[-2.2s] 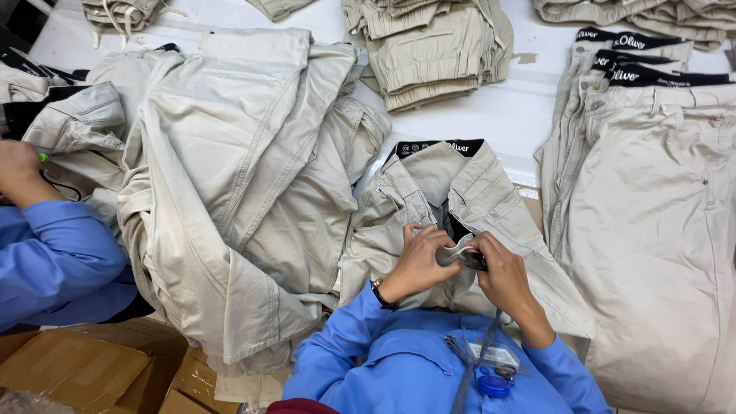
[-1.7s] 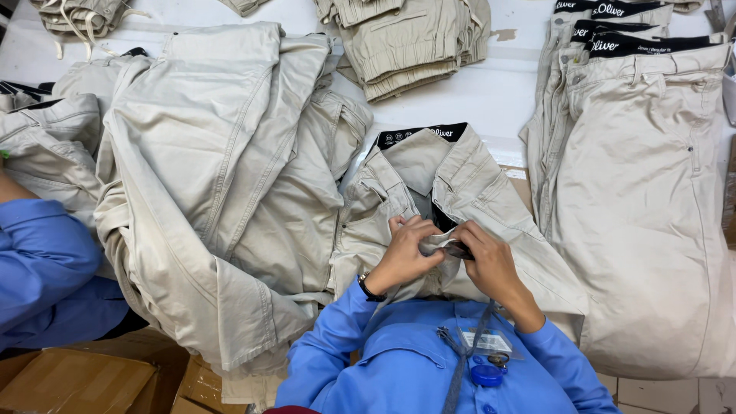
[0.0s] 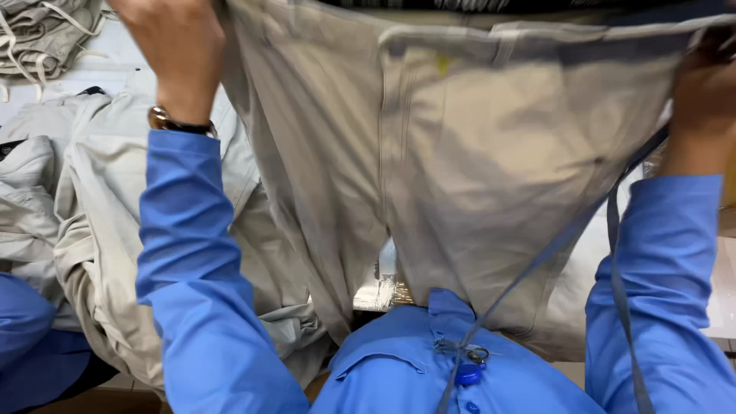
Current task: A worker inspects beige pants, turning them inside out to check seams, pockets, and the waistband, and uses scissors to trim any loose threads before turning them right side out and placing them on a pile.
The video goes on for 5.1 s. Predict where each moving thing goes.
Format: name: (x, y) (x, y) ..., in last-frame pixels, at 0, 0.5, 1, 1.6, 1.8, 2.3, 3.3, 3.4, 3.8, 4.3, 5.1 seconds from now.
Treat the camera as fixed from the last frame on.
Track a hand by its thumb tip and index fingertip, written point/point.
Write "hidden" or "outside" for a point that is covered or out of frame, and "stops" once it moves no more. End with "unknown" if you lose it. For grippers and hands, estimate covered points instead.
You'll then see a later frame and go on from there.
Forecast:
beige pants with black inner waistband: (425, 138) (411, 224) (411, 224) (406, 222) (409, 212) (406, 214) stops
black thread snips: (715, 44) (534, 276) (461, 277) (458, 257) (484, 238) (528, 210) (443, 239) (444, 240) (443, 243) (445, 244) (430, 257)
left hand: (218, 39)/outside (334, 316)/(317, 291) (422, 290)/(418, 277) (434, 261)/(439, 261) (415, 249)/(426, 267) (415, 258)/(424, 276) (398, 254)/(403, 252) (398, 254)/(403, 253) (415, 260)/(408, 246) (424, 269)/(414, 248) (422, 274)/(410, 259)
right hand: (693, 48)/(684, 38) (536, 279)/(527, 266) (454, 280)/(457, 275) (444, 268)/(450, 264) (470, 246)/(476, 238) (509, 209)/(511, 204) (423, 253)/(425, 254) (423, 254)/(426, 255) (421, 257)/(425, 257) (421, 253)/(424, 246) (431, 257)/(426, 254)

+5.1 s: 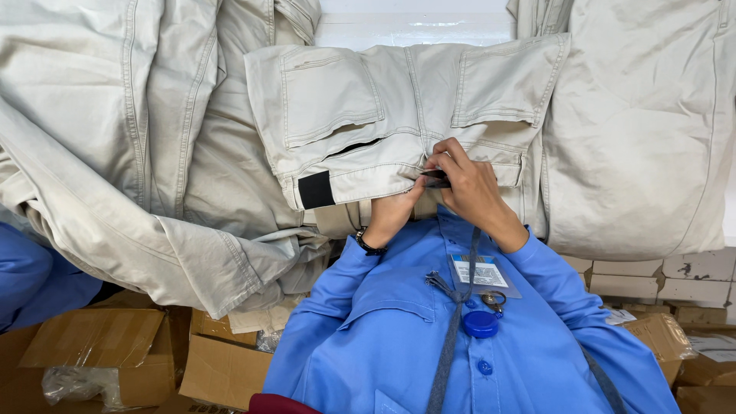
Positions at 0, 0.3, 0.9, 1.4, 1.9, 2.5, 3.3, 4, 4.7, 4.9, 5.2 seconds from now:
black thread snips: (437, 178) (465, 176) (448, 173) (452, 167) (452, 167) (473, 161) (514, 142) (447, 181) (501, 139) (459, 157) (469, 153)
left hand: (428, 191)/(414, 173) (433, 191)/(416, 171) (433, 191)/(419, 169) (433, 188)/(420, 165) (434, 186)/(418, 160) (434, 185)/(421, 160) (434, 186)/(420, 164) (432, 184)/(416, 165) (433, 182)/(422, 165) (440, 186)/(418, 152) (353, 175)/(360, 165)
right hand: (439, 177)/(433, 175) (440, 182)/(442, 183) (445, 188)/(437, 163) (444, 184)/(430, 177) (448, 179)/(432, 175) (464, 170)/(450, 164) (495, 145)/(514, 116) (436, 175)/(438, 179) (473, 135)/(479, 133) (434, 165)/(447, 156) (444, 163)/(455, 161)

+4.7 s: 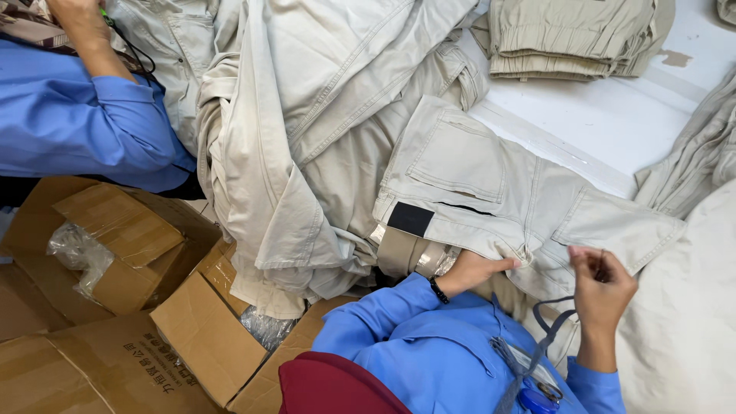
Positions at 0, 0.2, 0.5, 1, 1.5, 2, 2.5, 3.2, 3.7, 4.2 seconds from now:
beige pants with black inner waistband: (517, 207) (518, 206) (517, 207) (521, 217) (548, 179) (540, 185) (534, 191) (534, 192) (479, 214) (491, 219)
black thread snips: (601, 268) (549, 262) (557, 265) (509, 242) (518, 251) (528, 259) (544, 258) hidden hidden (565, 239)
left hand: (520, 268)/(514, 250) (521, 275)/(511, 239) (445, 225)/(451, 221) (426, 226)/(436, 223) (523, 125)/(519, 94) (451, 249)/(453, 248) (488, 238)/(484, 237) (487, 249)/(490, 240) (402, 246)/(418, 227) (408, 233)/(411, 193)
right hand: (577, 251)/(583, 252) (523, 257)/(537, 256) (529, 260)/(540, 265) (493, 244)/(495, 242) (505, 255)/(488, 260) (512, 257)/(507, 284) (526, 250)/(525, 251) (554, 243)/(541, 256) (576, 192)/(577, 192) (551, 246)/(570, 245)

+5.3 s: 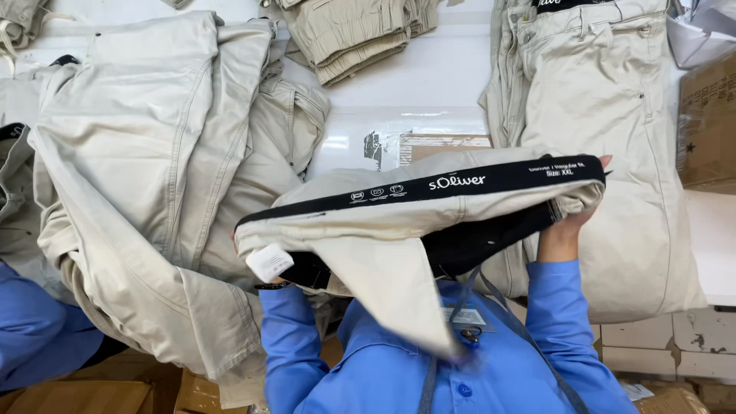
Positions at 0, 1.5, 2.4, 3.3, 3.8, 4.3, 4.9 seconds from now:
beige pants with black inner waistband: (420, 219) (437, 208) (466, 226) (465, 238) (471, 233) (453, 248) (464, 249)
black thread snips: hidden (566, 213) (584, 218) hidden hidden (576, 205) (497, 274)
left hand: (256, 264)/(237, 243) (329, 214)/(348, 200) (395, 259)/(393, 254) (367, 276)/(386, 253) (365, 263)/(384, 244) (420, 264)/(423, 241) (438, 261)/(452, 273)
right hand: (607, 164)/(584, 180) (570, 197)/(552, 200) (571, 208)/(561, 206) (598, 202)/(559, 199) (622, 184)/(599, 172) (552, 220)/(574, 203) (482, 290)/(468, 275)

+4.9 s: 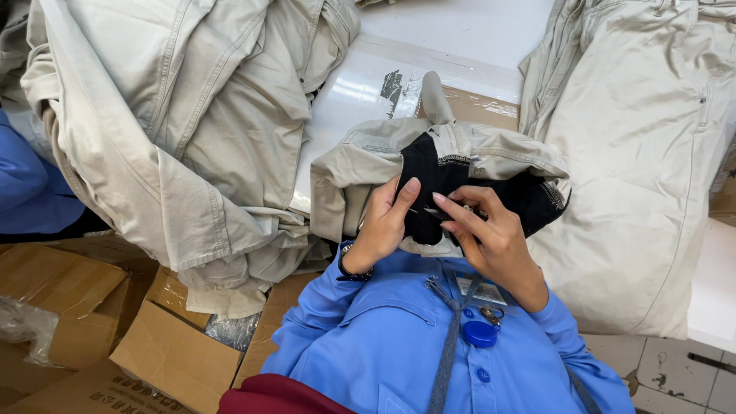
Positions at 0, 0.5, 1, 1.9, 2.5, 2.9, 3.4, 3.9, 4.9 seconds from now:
beige pants with black inner waistband: (443, 178) (434, 180) (425, 186) (422, 199) (428, 189) (434, 194) (429, 194) (426, 192) (420, 193)
black thread snips: (469, 212) (509, 213) (612, 194) (595, 200) (593, 182) (539, 210) (444, 226) (440, 218) (429, 227)
left hand: (411, 184)/(424, 202) (405, 188)/(416, 211) (354, 236)/(356, 226) (308, 250)/(308, 259) (315, 216)/(310, 208) (417, 217)/(408, 222) (414, 208)/(412, 204) (417, 205)/(414, 196) (394, 217)/(391, 216)
right hand: (449, 225)/(437, 205) (486, 209)/(471, 199) (595, 179)/(594, 204) (576, 192)/(581, 187) (568, 185)/(574, 171) (513, 212)/(529, 189) (431, 238)/(418, 221) (434, 226)/(417, 223) (413, 240)/(402, 224)

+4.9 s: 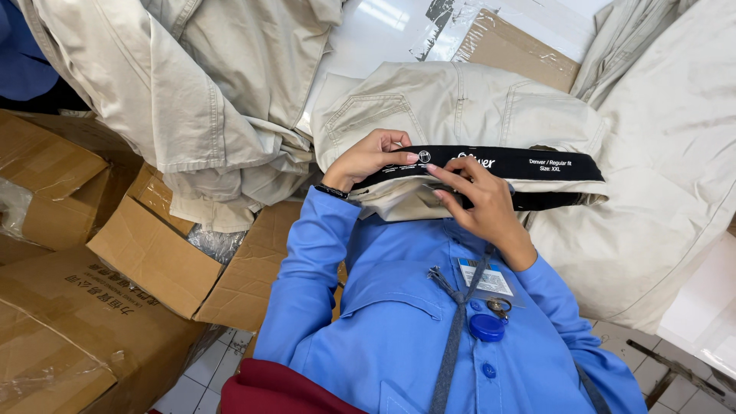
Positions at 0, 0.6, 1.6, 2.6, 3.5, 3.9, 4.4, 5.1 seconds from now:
black thread snips: (462, 184) (461, 180) (508, 146) (455, 187) (468, 167) (538, 75) (446, 187) (457, 182)
left hand: (418, 164)/(415, 162) (424, 169)/(421, 162) (425, 153)/(422, 151) (423, 151)/(420, 151) (409, 180)/(403, 180) (414, 173)/(410, 174) (425, 159)/(419, 161) (422, 156)/(417, 159)
right hand: (440, 195)/(433, 174) (438, 191)/(428, 183) (497, 154)/(491, 140) (430, 193)/(431, 201) (441, 161)/(442, 164) (521, 75)/(508, 77) (430, 175)/(429, 175) (430, 185)/(430, 169)

